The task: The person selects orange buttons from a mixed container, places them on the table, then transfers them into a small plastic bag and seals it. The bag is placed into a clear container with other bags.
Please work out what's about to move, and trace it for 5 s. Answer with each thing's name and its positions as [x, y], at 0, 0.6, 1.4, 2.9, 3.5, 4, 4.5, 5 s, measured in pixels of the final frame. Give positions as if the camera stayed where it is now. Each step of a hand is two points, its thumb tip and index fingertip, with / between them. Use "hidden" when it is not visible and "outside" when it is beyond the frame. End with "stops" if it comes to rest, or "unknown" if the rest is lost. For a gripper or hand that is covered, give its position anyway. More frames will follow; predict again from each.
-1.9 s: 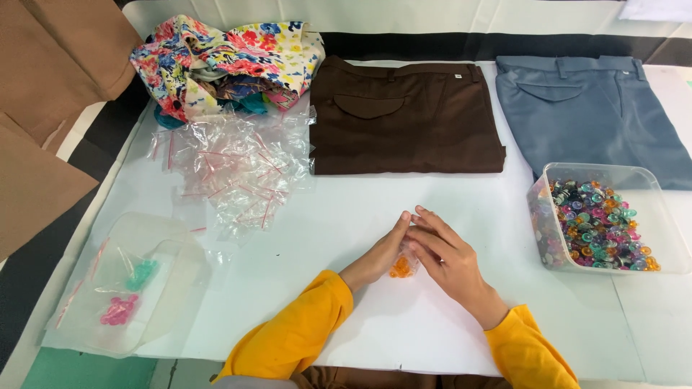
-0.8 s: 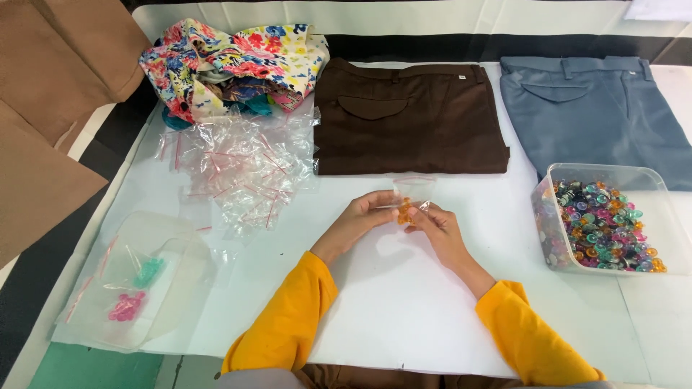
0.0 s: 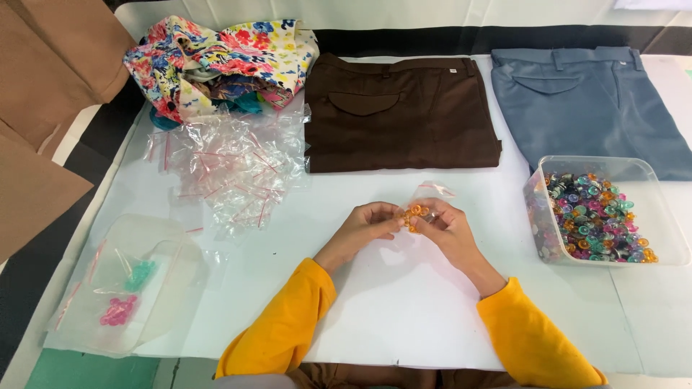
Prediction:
small zip bag of orange buttons: [423, 210] [408, 204] [414, 205] [423, 211] [424, 213] [413, 212] [413, 217] [412, 210]
left hand: [402, 225]/[403, 213] [399, 229]/[394, 230] [406, 236]/[403, 232] [410, 233]/[409, 227] [408, 227]/[409, 220] [402, 224]/[402, 218] [407, 227]/[408, 226] [406, 223]/[402, 225]
right hand: [410, 218]/[409, 203] [417, 221]/[414, 201] [411, 225]/[409, 204] [421, 213]/[411, 206] [413, 217]/[409, 218] [413, 217]/[407, 215] [415, 221]/[414, 198] [405, 242]/[410, 196]

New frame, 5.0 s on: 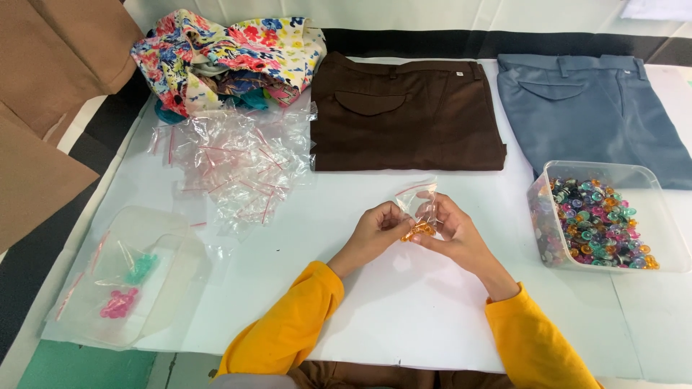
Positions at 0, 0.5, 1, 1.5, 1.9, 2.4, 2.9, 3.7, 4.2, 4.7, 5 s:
small zip bag of orange buttons: [417, 211] [416, 210] [410, 213] [413, 217] [408, 209] [403, 219] [406, 225] [412, 227] [413, 223] [421, 218] [420, 210]
left hand: [412, 224]/[407, 225] [411, 228]/[403, 227] [411, 224]/[407, 224] [413, 237]/[410, 228] [411, 226]/[411, 215] [407, 231]/[403, 225] [414, 236]/[408, 219] [417, 247]/[414, 219] [416, 246]/[412, 236] [423, 242]/[419, 224] [414, 222]/[416, 223]
right hand: [410, 243]/[417, 197] [407, 239]/[411, 201] [421, 218]/[415, 221] [422, 223]/[417, 216] [422, 219]/[419, 214] [416, 226]/[411, 218] [419, 222]/[416, 219] [418, 226]/[414, 223] [419, 229]/[415, 223] [425, 223]/[424, 206] [430, 217]/[427, 202]

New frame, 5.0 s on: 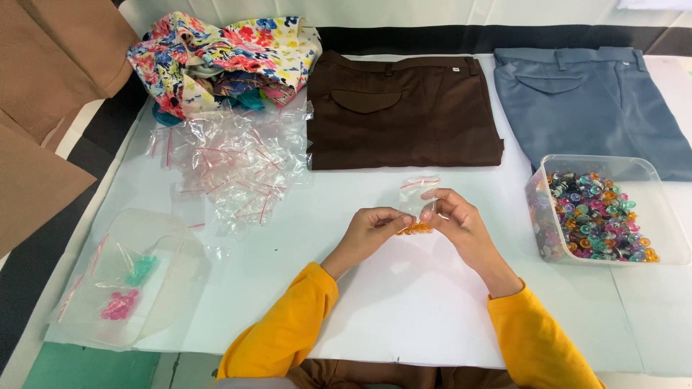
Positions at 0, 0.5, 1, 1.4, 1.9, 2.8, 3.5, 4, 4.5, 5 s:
small zip bag of orange buttons: [416, 207] [417, 207] [416, 206] [415, 214] [409, 233] [404, 233] [406, 237] [406, 234] [405, 225] [407, 231]
left hand: [410, 220]/[413, 220] [407, 213]/[415, 212] [409, 224]/[412, 215] [410, 224]/[411, 215] [407, 233]/[408, 224] [404, 221]/[405, 209] [409, 229]/[410, 226] [403, 219]/[403, 218] [398, 214]/[400, 212] [407, 224]/[408, 221]
right hand: [426, 214]/[423, 199] [423, 220]/[425, 197] [421, 219]/[419, 205] [421, 223]/[418, 205] [421, 214]/[415, 218] [417, 216]/[413, 224] [412, 227]/[410, 221] [417, 218]/[413, 215] [426, 211]/[419, 210] [412, 222]/[409, 219]

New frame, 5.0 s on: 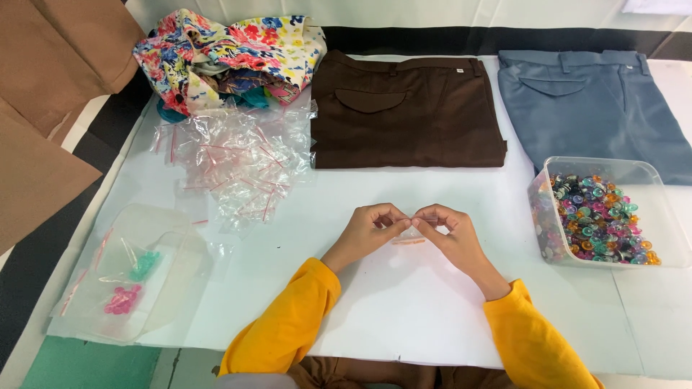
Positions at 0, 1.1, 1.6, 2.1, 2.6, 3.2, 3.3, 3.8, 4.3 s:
small zip bag of orange buttons: [409, 231] [405, 220] [418, 209] [409, 212] [340, 242] [108, 247] [104, 233] [137, 233] [132, 240]
left hand: [408, 225]/[409, 221] [397, 213]/[396, 219] [405, 227]/[406, 219] [404, 227]/[401, 223] [332, 259]/[330, 253] [60, 274]/[54, 268] [68, 260]/[60, 259] [118, 243]/[115, 240] [108, 256]/[91, 256]
right hand: [413, 223]/[410, 219] [421, 220]/[413, 207] [420, 217]/[413, 217] [411, 224]/[407, 225] [342, 257]/[341, 254] [128, 245]/[132, 229] [125, 229]/[127, 216] [137, 222]/[125, 217] [128, 225]/[123, 226]

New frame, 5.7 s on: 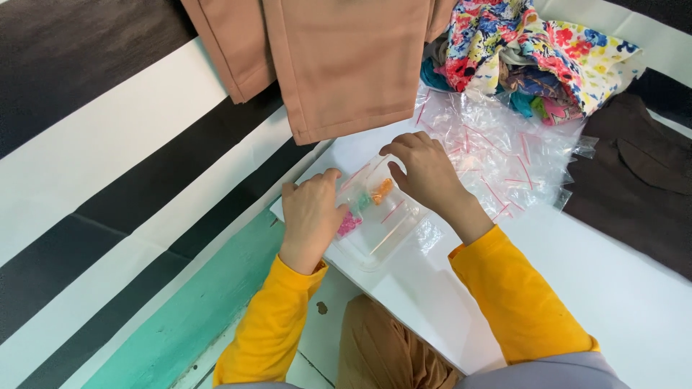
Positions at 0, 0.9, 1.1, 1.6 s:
left hand: [342, 206]/[335, 180] [337, 208]/[330, 184] [333, 208]/[330, 186] [435, 247]/[430, 230]
right hand: [392, 165]/[385, 156] [390, 163]/[388, 159] [387, 165]/[383, 154] [427, 215]/[429, 197]

